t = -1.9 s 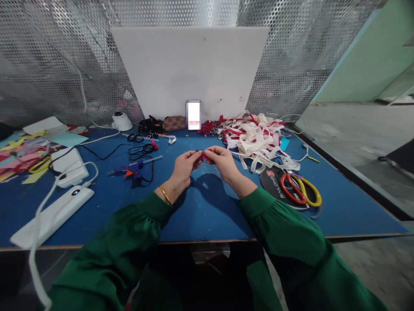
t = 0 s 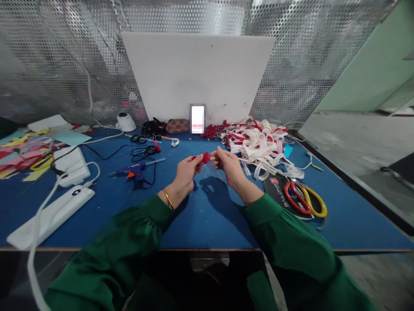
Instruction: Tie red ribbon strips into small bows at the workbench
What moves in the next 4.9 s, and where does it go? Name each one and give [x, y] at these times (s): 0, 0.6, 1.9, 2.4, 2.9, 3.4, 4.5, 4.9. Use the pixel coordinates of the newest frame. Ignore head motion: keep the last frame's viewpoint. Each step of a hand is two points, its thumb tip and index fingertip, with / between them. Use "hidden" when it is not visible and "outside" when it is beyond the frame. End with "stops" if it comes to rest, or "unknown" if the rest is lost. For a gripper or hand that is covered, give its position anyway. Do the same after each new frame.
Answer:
right hand: [214, 149]/[212, 157] [209, 155]/[212, 160] [202, 165]/[204, 168] [203, 162]/[204, 165] [203, 162]/[205, 166] [203, 163]/[204, 168] [207, 167]/[208, 168] [208, 165]/[209, 168]

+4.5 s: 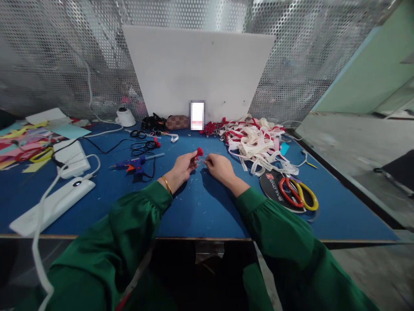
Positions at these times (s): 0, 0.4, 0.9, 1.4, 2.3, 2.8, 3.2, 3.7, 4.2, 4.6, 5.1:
red ribbon bow: [199, 153] [200, 154] [204, 153] [204, 154] [204, 152] [206, 153] [206, 155] [206, 152] stops
left hand: [198, 151]/[197, 155] [199, 152]/[198, 157] [204, 153]/[201, 156] [204, 151]/[202, 155] [204, 153]/[202, 156] [206, 154]/[203, 157] [206, 155]/[203, 158] [205, 154]/[202, 158] [205, 154]/[203, 158] [203, 151]/[201, 157] [201, 147]/[201, 154]
right hand: [206, 162]/[206, 164] [207, 160]/[207, 163] [203, 156]/[206, 164] [207, 154]/[207, 162] [203, 156]/[206, 161] [204, 158]/[206, 166] [204, 160]/[204, 164] [202, 155]/[203, 161] [202, 155]/[203, 164] [204, 154]/[205, 163] [204, 152]/[204, 161]

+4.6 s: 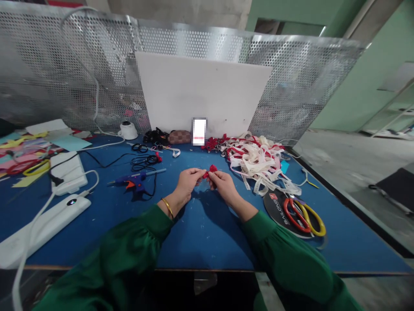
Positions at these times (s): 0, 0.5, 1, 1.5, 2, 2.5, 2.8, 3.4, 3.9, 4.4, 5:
left hand: [207, 169]/[205, 175] [206, 165]/[204, 171] [212, 175]/[208, 178] [215, 176]/[208, 178] [219, 182]/[215, 183] [213, 173]/[209, 175] [207, 168]/[206, 173] [209, 169]/[206, 171] [207, 171]/[204, 171] [209, 170]/[207, 172] [212, 170]/[209, 175]
right hand: [208, 172]/[208, 181] [209, 171]/[209, 179] [210, 172]/[210, 176] [212, 170]/[212, 175] [215, 170]/[216, 175] [216, 164]/[212, 173] [214, 169]/[215, 172] [215, 167]/[213, 171] [206, 175]/[209, 179] [209, 173]/[210, 174] [213, 170]/[216, 173]

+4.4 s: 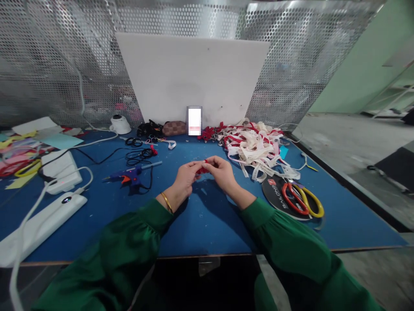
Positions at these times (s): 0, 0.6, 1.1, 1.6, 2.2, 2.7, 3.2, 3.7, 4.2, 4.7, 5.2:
red ribbon bow: [204, 167] [208, 164] [206, 164] [202, 193] hidden hidden hidden hidden hidden hidden hidden
pale pink ribbon strip: hidden hidden hidden hidden hidden hidden [220, 153] [213, 164] [216, 158] [208, 163] [205, 167]
left hand: [205, 160]/[203, 162] [207, 160]/[204, 165] [204, 157]/[202, 164] [189, 154]/[191, 160] [196, 159]/[196, 162] [198, 162]/[196, 162] [200, 162]/[200, 160] [211, 163]/[210, 170] [214, 167]/[212, 170] [212, 164]/[211, 168] [210, 161]/[211, 164]
right hand: [204, 163]/[206, 164] [208, 159]/[212, 162] [209, 160]/[211, 162] [203, 180]/[205, 181] [204, 169]/[205, 169] [225, 162]/[225, 161] [212, 165]/[208, 166] [223, 150]/[221, 151] [244, 143]/[245, 139] [214, 159]/[207, 157] [216, 157]/[215, 158]

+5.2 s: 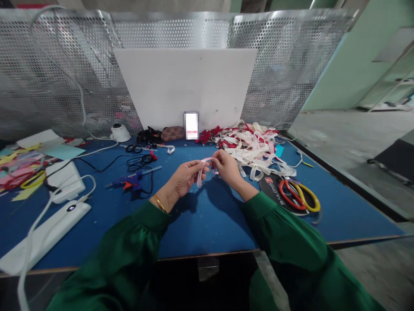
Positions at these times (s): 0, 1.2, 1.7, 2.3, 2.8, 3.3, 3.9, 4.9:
pale pink ribbon strip: [202, 169] [197, 161] [196, 169] [203, 173] [210, 170] [210, 170] [208, 164] [198, 156]
left hand: [207, 163]/[208, 166] [195, 154]/[193, 145] [197, 157]/[196, 147] [207, 167]/[208, 158] [210, 172]/[215, 164] [212, 170]/[215, 168] [210, 169]/[214, 162] [200, 157]/[202, 149]
right hand: [213, 159]/[212, 160] [200, 167]/[203, 161] [199, 172]/[194, 169] [203, 167]/[201, 169] [209, 159]/[210, 162] [210, 158]/[212, 163] [218, 157]/[222, 143] [202, 163]/[201, 167]

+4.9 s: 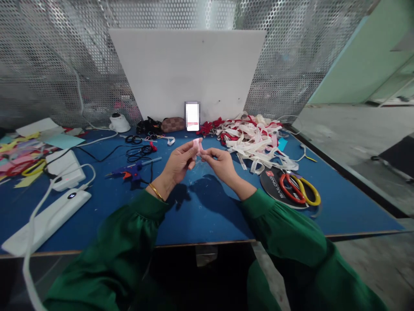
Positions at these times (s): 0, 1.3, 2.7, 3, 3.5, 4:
pale pink ribbon strip: [198, 147] [205, 148] [206, 152] [210, 155] [208, 154] [205, 154]
left hand: [200, 148]/[202, 140] [208, 155]/[209, 148] [205, 163]/[212, 159] [206, 167]/[215, 159] [212, 163]/[215, 156] [209, 157]/[211, 147]
right hand: [202, 155]/[201, 159] [207, 152]/[208, 154] [203, 158]/[207, 163] [208, 160]/[211, 144] [207, 156]/[202, 153] [207, 152]/[209, 157]

